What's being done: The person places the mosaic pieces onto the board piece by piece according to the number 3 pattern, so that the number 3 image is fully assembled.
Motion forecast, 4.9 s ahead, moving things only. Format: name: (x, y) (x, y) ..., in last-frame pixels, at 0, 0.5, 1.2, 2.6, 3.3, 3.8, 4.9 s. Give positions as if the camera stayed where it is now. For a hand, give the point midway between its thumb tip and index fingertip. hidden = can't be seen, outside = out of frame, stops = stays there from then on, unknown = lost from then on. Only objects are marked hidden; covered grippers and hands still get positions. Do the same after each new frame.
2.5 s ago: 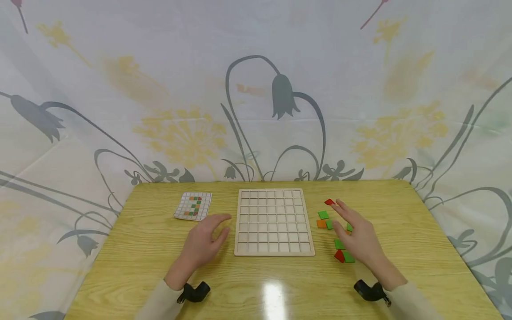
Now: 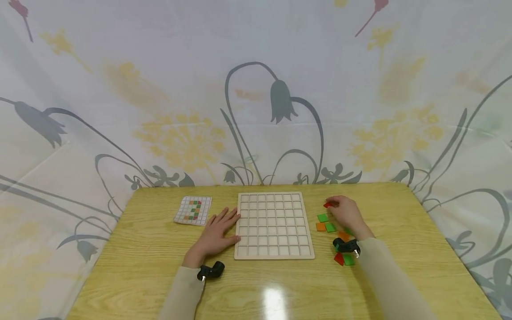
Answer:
red quarter-circle mosaic tile: (327, 205) (327, 206) (328, 205) (295, 203) (279, 203) stops
right hand: (329, 203) (330, 205) (330, 204) (293, 203) (278, 203) stops

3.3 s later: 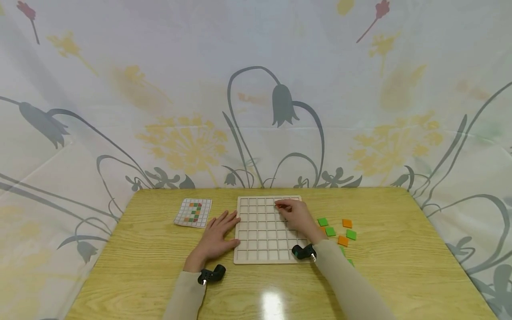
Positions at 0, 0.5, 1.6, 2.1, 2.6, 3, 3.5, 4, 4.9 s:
right hand: (278, 206) (279, 204) (279, 206) (279, 206) (282, 202) (295, 198) (316, 208) (326, 222) (330, 229)

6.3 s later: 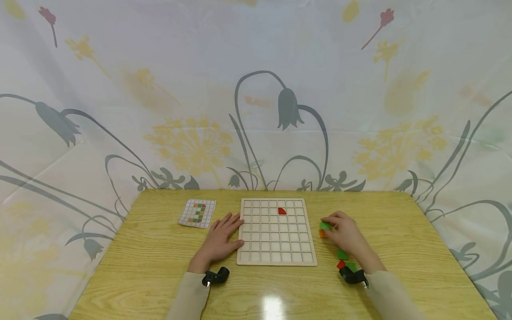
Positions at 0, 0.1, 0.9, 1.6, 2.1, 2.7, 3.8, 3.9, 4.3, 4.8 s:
green square mosaic tile: (325, 227) (322, 225) (297, 219) (280, 214) (273, 212) stops
right hand: (324, 224) (320, 223) (297, 217) (279, 213) (274, 211) (272, 211) (275, 208) (278, 207) (287, 206) (301, 211)

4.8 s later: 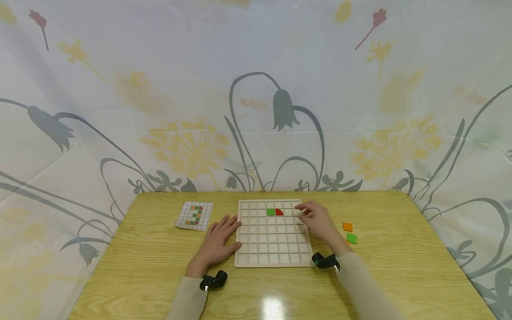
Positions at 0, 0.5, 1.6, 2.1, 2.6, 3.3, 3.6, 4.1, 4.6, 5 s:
orange square mosaic tile: (321, 234) (321, 234) (322, 235) (322, 235) (322, 235) (318, 230) (311, 226) (297, 221) (284, 218) (274, 215)
right hand: (298, 212) (315, 222) (320, 234) (320, 234) (321, 236) (317, 229) (309, 226) (295, 222) (283, 218) (272, 215)

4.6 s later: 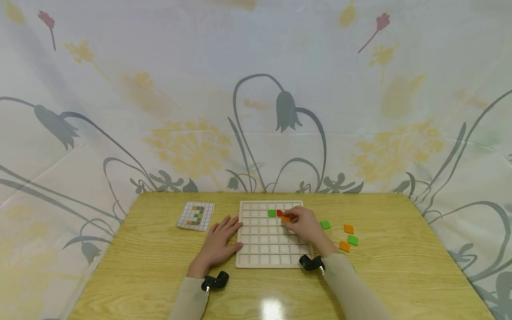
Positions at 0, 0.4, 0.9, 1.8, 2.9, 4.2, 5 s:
orange square mosaic tile: (286, 220) (275, 216) (268, 213) (263, 212) stops
right hand: (285, 219) (274, 216) (267, 211) (264, 212) (266, 212) (294, 208) (320, 216)

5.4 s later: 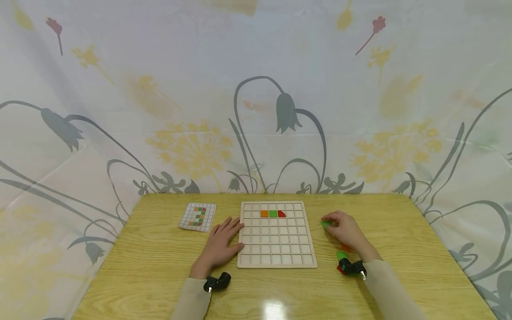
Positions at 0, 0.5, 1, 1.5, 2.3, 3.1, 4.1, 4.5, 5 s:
green square mosaic tile: (326, 225) (327, 225) (326, 225) (326, 224) (323, 222) (303, 222) (285, 221) stops
right hand: (324, 223) (325, 224) (326, 224) (325, 222) (322, 221) (302, 222) (285, 221) stops

